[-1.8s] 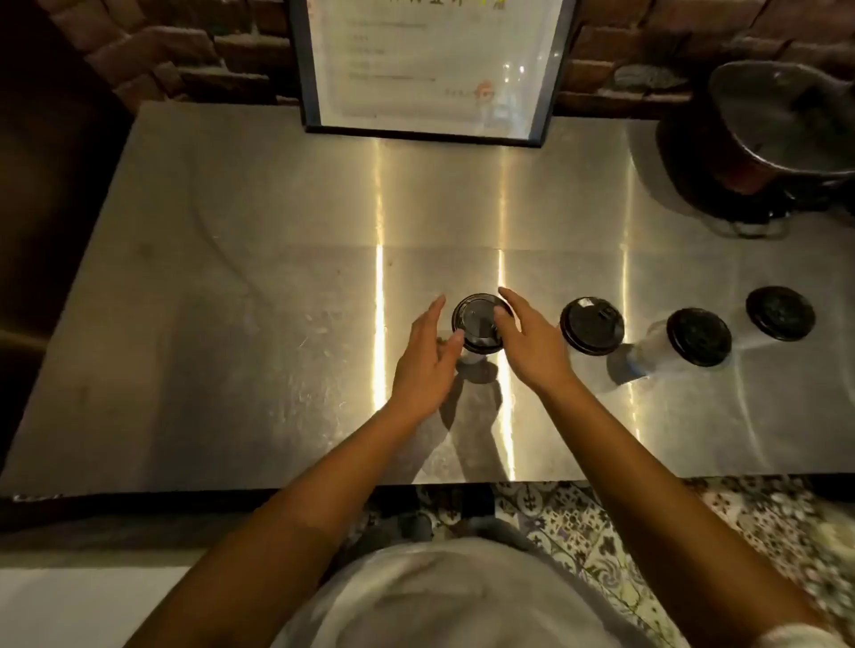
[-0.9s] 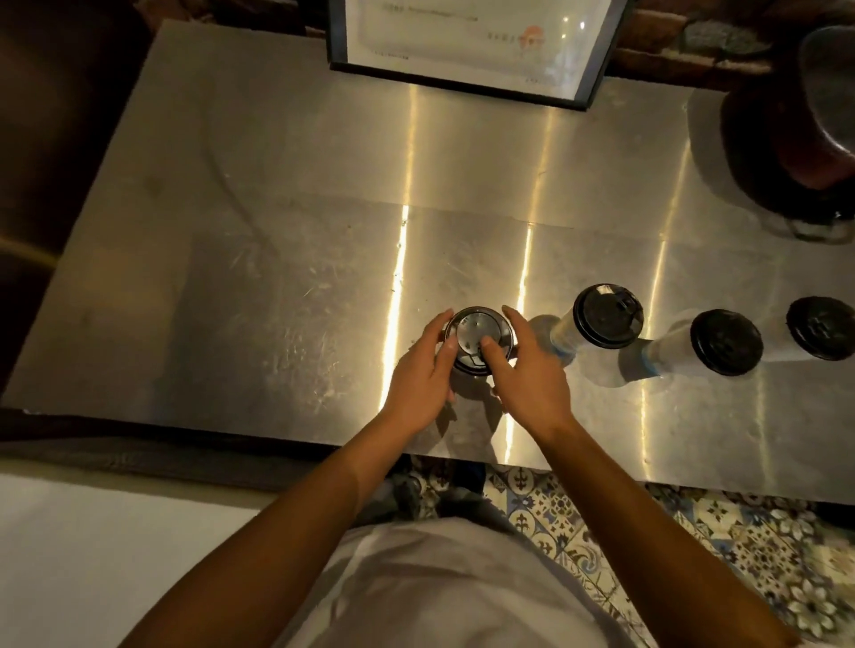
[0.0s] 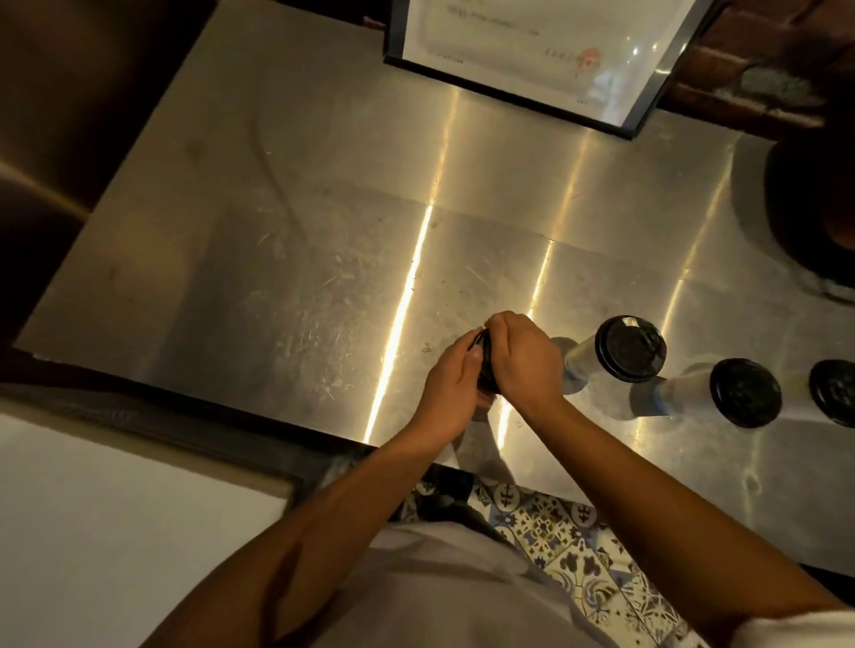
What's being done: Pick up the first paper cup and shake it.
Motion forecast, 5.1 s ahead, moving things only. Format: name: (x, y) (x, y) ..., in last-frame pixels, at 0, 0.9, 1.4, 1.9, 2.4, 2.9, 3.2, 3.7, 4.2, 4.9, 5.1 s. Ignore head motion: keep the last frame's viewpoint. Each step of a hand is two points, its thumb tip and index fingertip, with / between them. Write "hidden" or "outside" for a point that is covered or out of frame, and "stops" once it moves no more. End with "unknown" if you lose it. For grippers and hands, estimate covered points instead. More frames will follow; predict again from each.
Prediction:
white paper cup with black lid: (486, 367) (488, 368) (493, 363) (510, 360) (533, 370) (530, 371) (539, 377) (545, 349) (582, 340) (593, 388) (551, 386)
left hand: (475, 347)/(485, 330) (477, 345)/(485, 329) (474, 347)/(486, 334) (480, 347)/(489, 324) (524, 383)/(513, 324) (517, 378)/(519, 319) (537, 382)/(528, 320) (507, 290)/(504, 295) (577, 318)/(550, 266) (593, 388)/(575, 307) (527, 362)/(516, 329)
right hand: (499, 320)/(492, 338) (497, 317)/(492, 337) (490, 343)/(499, 311) (492, 343)/(511, 316) (587, 343)/(543, 329) (583, 328)/(554, 307) (589, 319)/(546, 328) (614, 320)/(604, 286) (653, 281)/(596, 286) (668, 328)/(626, 311) (631, 331)/(589, 317)

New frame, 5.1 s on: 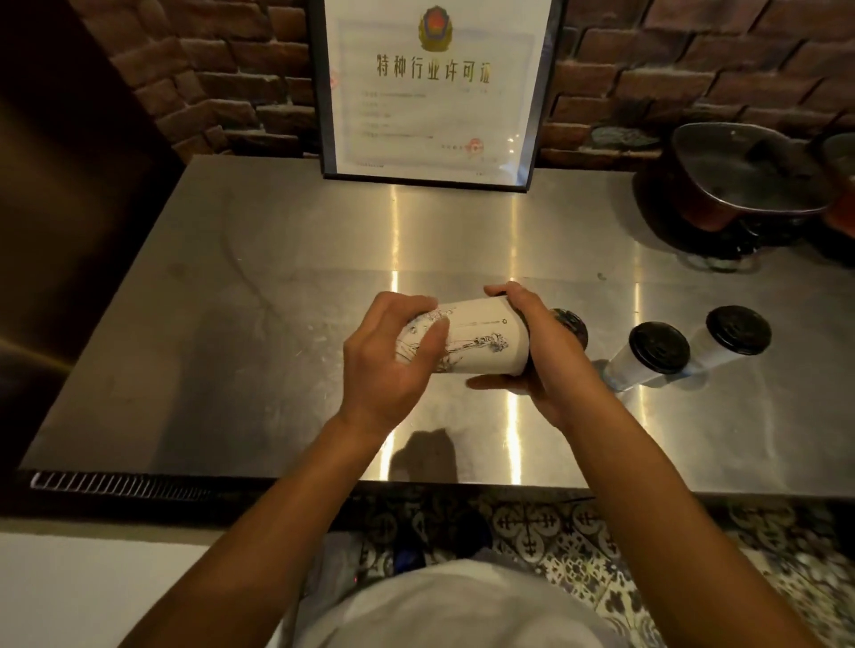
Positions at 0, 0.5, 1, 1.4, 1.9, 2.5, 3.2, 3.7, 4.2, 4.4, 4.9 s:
white paper cup with black lid: (466, 337) (478, 339) (482, 328) (482, 335) (485, 328) (466, 326) (495, 336) (472, 342) (428, 334) (422, 341) (420, 347)
left hand: (440, 319)/(432, 304) (457, 322)/(445, 293) (447, 299)/(443, 284) (445, 299)/(451, 303) (462, 305)/(446, 276) (422, 293)/(432, 306) (457, 310)/(455, 300) (448, 310)/(436, 278) (421, 323)/(413, 294) (412, 330)/(414, 309) (411, 338)/(406, 316)
right hand: (510, 287)/(486, 290) (516, 283)/(500, 286) (543, 281)/(525, 265) (542, 293)/(529, 279) (538, 288)/(520, 278) (522, 302)/(510, 276) (536, 311)/(495, 320) (495, 319)/(501, 283) (436, 330)/(440, 299) (426, 334)/(432, 305) (424, 336)/(432, 306)

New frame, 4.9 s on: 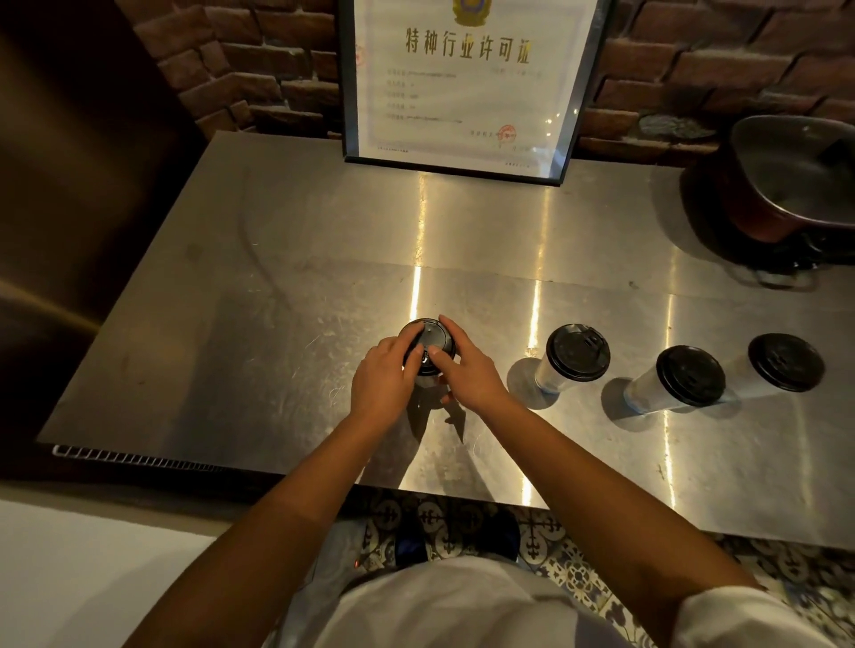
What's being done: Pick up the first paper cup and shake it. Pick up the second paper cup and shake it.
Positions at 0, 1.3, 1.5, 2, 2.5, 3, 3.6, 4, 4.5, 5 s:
white paper cup with black lid: (429, 353) (447, 362) stops
white paper cup with black lid: (569, 361) (576, 361) (581, 371) (555, 394) (560, 397) (553, 399) (585, 407) (606, 399) (626, 382) (632, 377)
left hand: (418, 346)/(415, 321) (568, 353)/(564, 323) (567, 360)/(563, 332) (545, 381)/(548, 355) (544, 381)/(545, 357) (544, 382)/(542, 358) (560, 379)/(564, 363) (596, 368)/(565, 371) (601, 352)/(583, 325) (624, 362)/(585, 317)
right hand: (433, 345)/(443, 312) (581, 341)/(577, 318) (585, 352)/(581, 327) (562, 352)/(548, 346) (562, 352)/(552, 372) (537, 383)/(549, 382) (582, 352)/(574, 363) (629, 339)/(602, 349) (650, 344)/(616, 345) (660, 320)/(613, 332)

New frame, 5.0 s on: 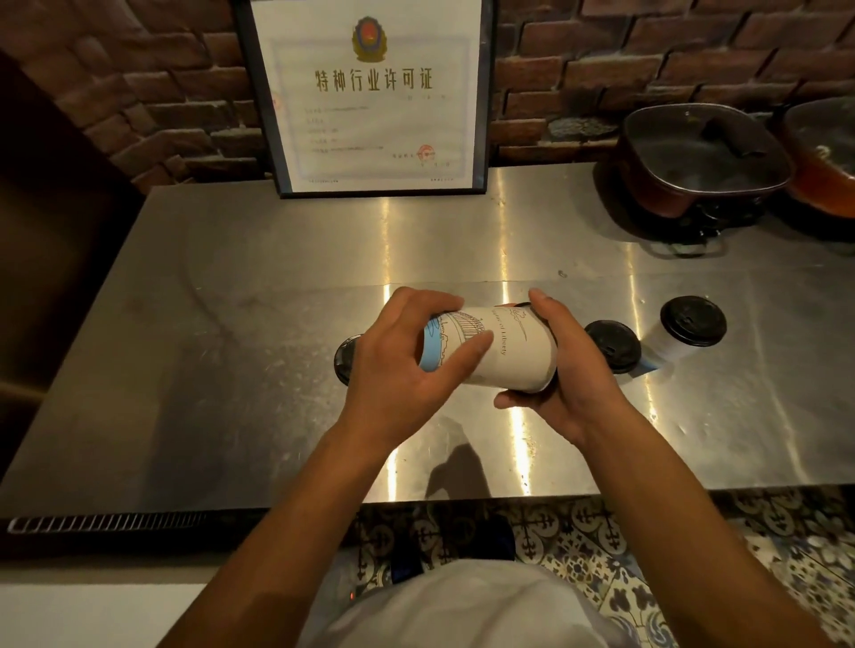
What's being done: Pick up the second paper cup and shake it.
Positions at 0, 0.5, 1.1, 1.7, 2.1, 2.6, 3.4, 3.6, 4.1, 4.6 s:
white paper cup with black lid: (489, 346) (466, 329) (476, 341) (482, 347) (479, 349) (474, 351) (467, 370) (474, 363) (481, 370) (493, 360)
left hand: (483, 334)/(455, 301) (431, 287)/(420, 277) (459, 311)/(444, 304) (468, 323)/(456, 311) (463, 321)/(450, 309) (435, 310)/(442, 321) (415, 341)/(434, 350) (425, 337)/(426, 326) (431, 337)/(442, 345) (447, 338)/(428, 322)
right hand: (531, 295)/(499, 313) (515, 276)/(493, 288) (524, 295)/(510, 289) (524, 300)/(503, 307) (530, 310)/(509, 307) (531, 311)/(510, 302) (524, 312)/(498, 293) (527, 306)/(501, 298) (542, 316)/(516, 306) (523, 329)/(524, 318)

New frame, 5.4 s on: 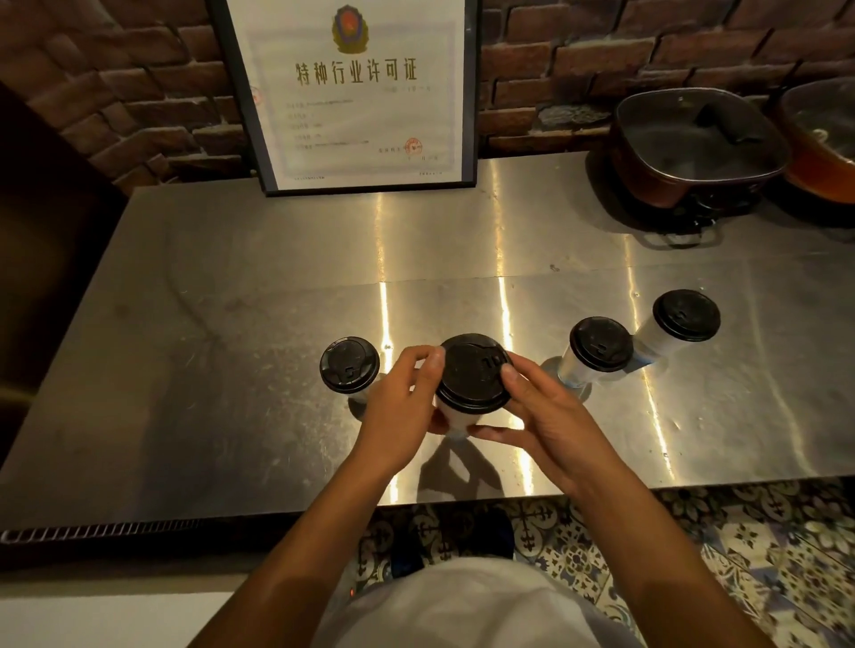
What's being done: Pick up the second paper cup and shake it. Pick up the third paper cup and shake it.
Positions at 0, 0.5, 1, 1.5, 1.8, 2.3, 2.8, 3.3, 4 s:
white paper cup with black lid: (470, 383) (444, 369) (439, 373) (453, 370) stops
white paper cup with black lid: (592, 354) (592, 354) (592, 354) (592, 354) (592, 354) (592, 354) (605, 350) (595, 370) (584, 377)
left hand: (433, 351)/(445, 351) (421, 361)/(417, 335) (417, 360)/(417, 338) (453, 340)/(425, 300) (484, 342)/(447, 289) (587, 332)/(566, 294) (596, 341)/(582, 318) (573, 356)/(573, 332) (568, 356)/(565, 351)
right hand: (500, 373)/(487, 354) (467, 352)/(463, 332) (456, 359)/(453, 338) (491, 324)/(499, 289) (531, 339)/(554, 296) (615, 335)/(625, 301) (611, 348)/(608, 318) (602, 360)/(599, 337) (580, 330)/(578, 356)

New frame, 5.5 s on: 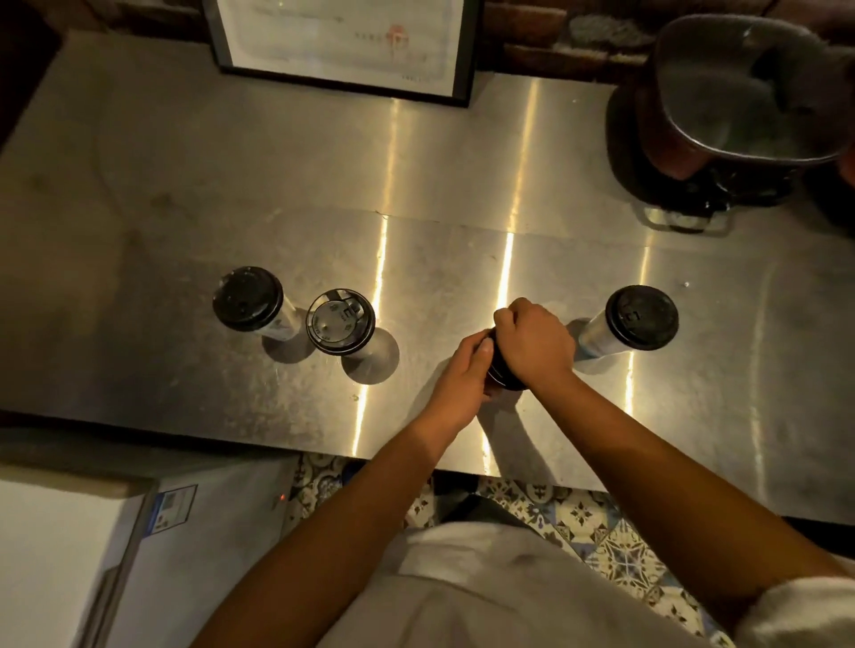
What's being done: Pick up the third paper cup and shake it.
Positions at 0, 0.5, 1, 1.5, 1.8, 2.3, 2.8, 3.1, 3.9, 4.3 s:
white paper cup with black lid: (502, 366) (511, 357) (525, 318) (541, 308) (549, 332) (528, 320) (520, 331) (506, 324) (501, 334) (529, 353)
left hand: (487, 340)/(492, 333) (482, 339)/(498, 329) (526, 316)/(489, 263) (512, 315)/(488, 218) (534, 349)/(518, 276) (480, 282)/(479, 274) (499, 313)/(491, 279) (452, 264)/(465, 282) (446, 282)/(470, 290) (518, 351)/(499, 298)
right hand: (508, 307)/(509, 326) (492, 318)/(522, 306) (591, 270)/(548, 278) (605, 257)/(566, 245) (602, 244)/(550, 268) (621, 276)/(594, 247) (572, 268)/(545, 270) (569, 269)/(554, 254) (564, 277)/(544, 266) (564, 289)/(534, 292)

